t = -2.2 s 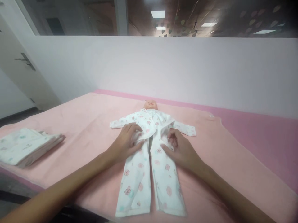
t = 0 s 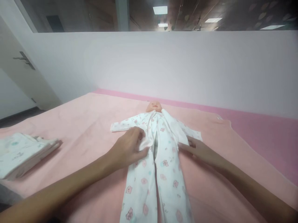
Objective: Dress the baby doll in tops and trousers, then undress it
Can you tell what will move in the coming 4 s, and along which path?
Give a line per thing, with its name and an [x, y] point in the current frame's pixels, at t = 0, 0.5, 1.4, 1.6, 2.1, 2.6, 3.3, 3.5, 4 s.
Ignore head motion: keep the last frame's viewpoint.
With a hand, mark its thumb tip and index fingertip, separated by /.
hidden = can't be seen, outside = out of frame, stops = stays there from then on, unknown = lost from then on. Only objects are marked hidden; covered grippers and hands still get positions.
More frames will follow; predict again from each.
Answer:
left hand: [147, 148]/[143, 140] [146, 149]/[142, 147] [143, 152]/[148, 144] [149, 151]/[151, 142] [150, 147]/[149, 148] [155, 147]/[151, 153] [161, 114]/[154, 113] [159, 116]/[154, 115] [160, 111]/[155, 116]
right hand: [179, 143]/[179, 142] [160, 156]/[152, 150] [157, 117]/[163, 122] [161, 112]/[166, 116] [162, 142]/[167, 138] [168, 141]/[176, 148] [165, 144]/[176, 149] [165, 143]/[171, 147] [166, 140]/[163, 134]

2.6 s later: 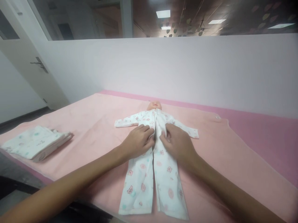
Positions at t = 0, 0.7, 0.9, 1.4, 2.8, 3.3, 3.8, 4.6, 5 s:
white patterned baby top: [156, 122] [155, 125] [155, 125] [155, 125] [154, 128] stops
left hand: [153, 138]/[149, 142] [160, 112]/[154, 110] [158, 113]/[153, 112] [159, 108]/[154, 113] [155, 124]/[153, 127] [155, 127]/[151, 131] [144, 138]/[146, 133] [158, 126]/[157, 128] [157, 126]/[156, 128]
right hand: [164, 133]/[170, 138] [161, 135]/[170, 139] [161, 135]/[166, 137] [162, 132]/[160, 127] [156, 125]/[159, 123] [157, 128]/[158, 127] [156, 128]/[159, 127] [155, 128]/[159, 128] [157, 129]/[160, 129]

